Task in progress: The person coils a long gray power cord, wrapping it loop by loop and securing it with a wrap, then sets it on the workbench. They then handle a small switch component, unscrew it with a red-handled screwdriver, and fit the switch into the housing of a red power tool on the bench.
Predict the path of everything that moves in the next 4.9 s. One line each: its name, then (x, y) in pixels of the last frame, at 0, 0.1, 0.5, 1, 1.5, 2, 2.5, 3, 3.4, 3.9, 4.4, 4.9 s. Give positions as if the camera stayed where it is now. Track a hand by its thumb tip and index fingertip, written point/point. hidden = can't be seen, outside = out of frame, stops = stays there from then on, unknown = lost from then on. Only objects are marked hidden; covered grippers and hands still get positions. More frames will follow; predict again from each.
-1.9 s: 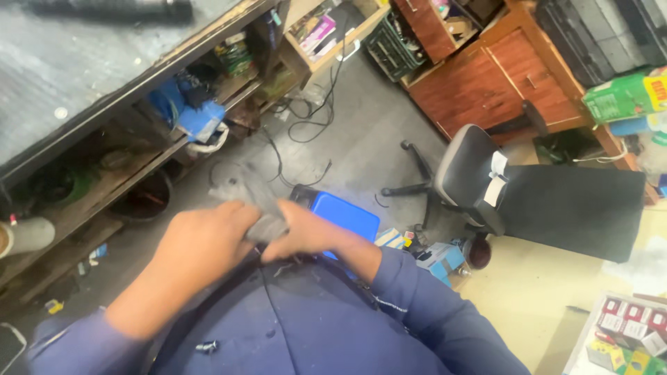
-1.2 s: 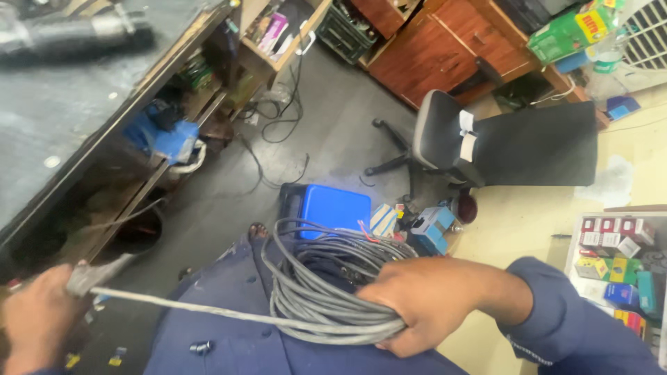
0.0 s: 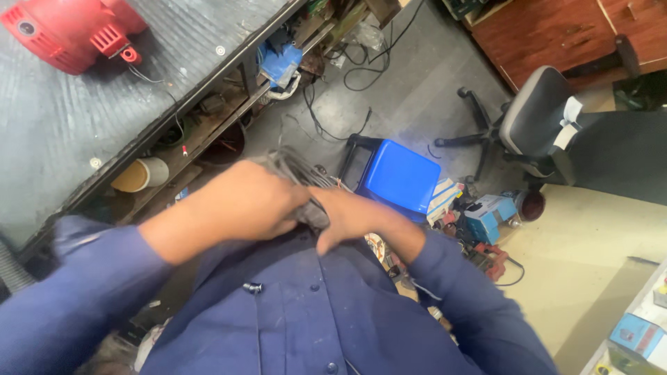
long gray power cord: (300, 179) (308, 183) (446, 195) (456, 118) (379, 95) (400, 151) (485, 189) (478, 109) (418, 75) (392, 141) (445, 142) (483, 132)
dirty gray rag: (311, 216) (310, 222) (249, 185) (259, 131) (400, 152) (389, 184) (295, 165) (274, 161) (397, 168) (348, 154) (326, 144) (230, 176)
left hand: (291, 223)/(294, 205) (280, 234)/(281, 210) (236, 194)/(229, 174) (273, 127)/(266, 131) (404, 168)/(388, 157) (367, 203)/(359, 184) (280, 162)/(274, 156) (299, 165)/(265, 164) (390, 183)/(391, 171) (329, 145)/(335, 138) (320, 162)/(315, 147) (222, 183)/(219, 160)
right hand: (306, 250)/(287, 204) (315, 268)/(301, 214) (502, 258)/(476, 229) (503, 155)/(483, 133) (374, 105)/(363, 102) (420, 207)/(397, 175) (545, 219)/(516, 205) (535, 158)/(508, 127) (400, 108)/(403, 81) (408, 184)/(385, 156) (475, 180)/(451, 155) (492, 161)/(479, 147)

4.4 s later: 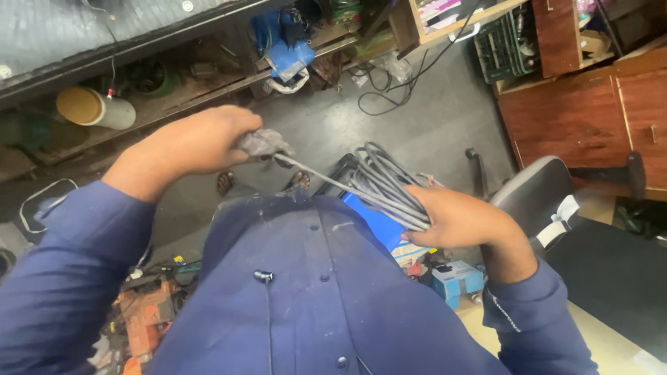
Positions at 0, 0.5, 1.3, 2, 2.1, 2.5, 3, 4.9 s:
long gray power cord: (388, 187) (428, 192) (452, 209) (387, 197) (381, 200) (357, 201) (334, 147) outside
dirty gray rag: (264, 143) (128, 134) (157, 174) (231, 242) (234, 242) (258, 195) (298, 146) (146, 185)
left hand: (250, 159)/(250, 141) (112, 137)/(120, 112) (165, 159)/(162, 167) (246, 231)/(242, 241) (250, 236)/(235, 249) (266, 203)/(274, 204) (302, 171)/(307, 161) (174, 202)/(157, 203)
right hand: (406, 239)/(394, 205) (439, 227)/(432, 207) (463, 234)/(460, 218) (399, 229)/(389, 213) (390, 230)/(383, 213) (368, 235)/(365, 213) (332, 181)/(340, 158) outside

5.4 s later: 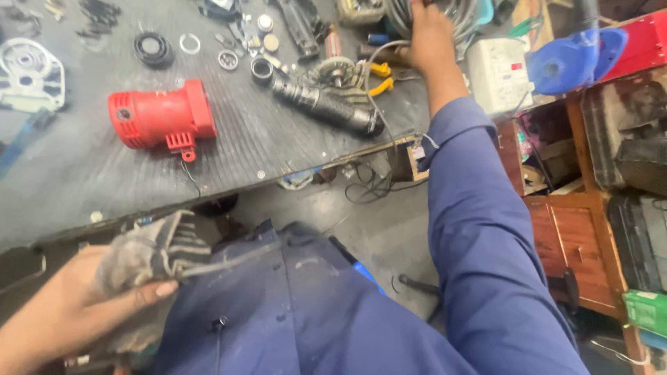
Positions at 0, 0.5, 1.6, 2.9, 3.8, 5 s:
long gray power cord: (432, 19) outside outside (363, 54) (367, 58) (389, 6)
dirty gray rag: (146, 266) (208, 235) (154, 296) (84, 153) stops
left hand: (167, 296)/(162, 281) (235, 249)/(223, 245) (175, 270)/(137, 286) (172, 228)/(201, 229) (160, 253)/(165, 263) (194, 237)/(189, 226)

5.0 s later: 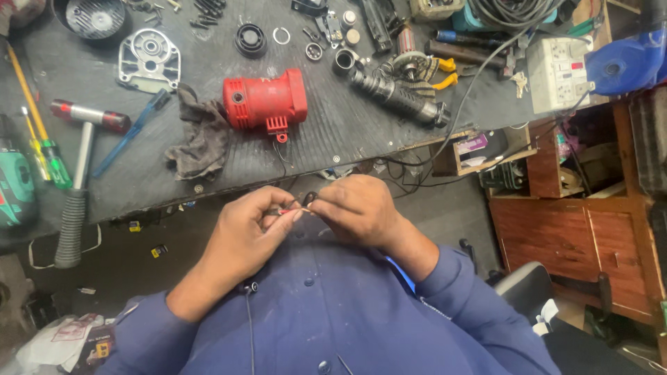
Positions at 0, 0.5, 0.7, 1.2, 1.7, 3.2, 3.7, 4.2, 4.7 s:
long gray power cord: (513, 12) (506, 7) (508, 8) (496, 7) (445, 9) (516, 23) outside outside outside
left hand: (297, 217)/(291, 207) (290, 206)/(282, 198) (294, 206)/(288, 197) (296, 212)/(289, 203) (228, 193)/(230, 196) outside (273, 161)/(272, 152) (310, 136)/(305, 132) (286, 135)/(276, 132)
right hand: (317, 211)/(317, 206) (315, 209)/(318, 181) (305, 205)/(311, 194) (306, 207)/(311, 198) (283, 187)/(292, 155) (284, 146)/(286, 117) (297, 131)/(285, 106) (312, 124)/(314, 117) (331, 17)/outside

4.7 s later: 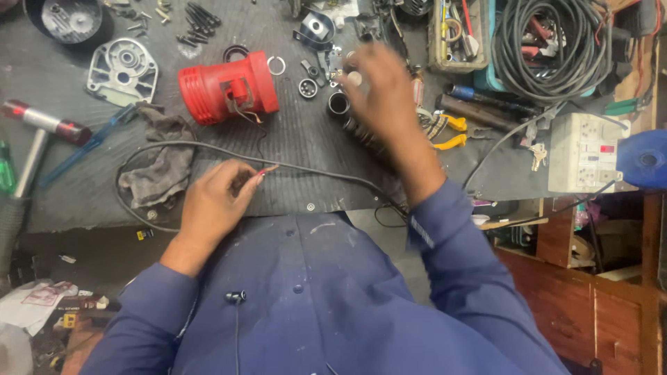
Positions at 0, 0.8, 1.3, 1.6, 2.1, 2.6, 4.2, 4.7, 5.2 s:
long gray power cord: (552, 47) (531, 54) (510, 57) (545, 30) stops
small black and silver switch: (331, 65) (331, 65) (273, 175) (269, 162) (277, 176) (281, 166) (275, 163) stops
left hand: (262, 177)/(252, 171) (259, 205)/(250, 192) (244, 185)/(234, 171) (149, 177)/(147, 167) (128, 190)/(120, 169) (192, 189)/(187, 169) (236, 195)/(236, 200) (197, 254)/(190, 250) (225, 202)/(219, 182)
right hand: (326, 68)/(337, 45) (323, 80)/(337, 29) (263, 195)/(269, 168) (250, 180)/(265, 156) (252, 192)/(275, 169) (259, 178)/(264, 158) (427, 157)/(424, 122) unknown

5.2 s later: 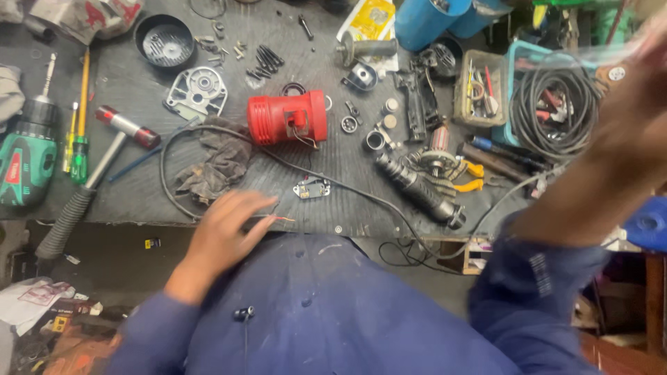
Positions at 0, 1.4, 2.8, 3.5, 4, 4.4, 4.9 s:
small black and silver switch: (312, 189) (306, 195) hidden hidden hidden (302, 199) (306, 200)
red-handled screwdriver: (625, 54) (332, 162) (319, 181) (292, 186) (297, 176) (316, 165) (346, 163)
left hand: (269, 219)/(268, 200) (305, 194)/(307, 183) (301, 198)/(300, 185) (298, 202)/(300, 193) (292, 197)/(298, 187) (294, 197)/(302, 184) (295, 199)/(301, 191)
right hand: outside (343, 172)/(308, 158) (299, 199)/(301, 184) (305, 196)/(302, 183) (303, 199)/(302, 185) (311, 187)/(304, 174) (327, 184)/(320, 165)

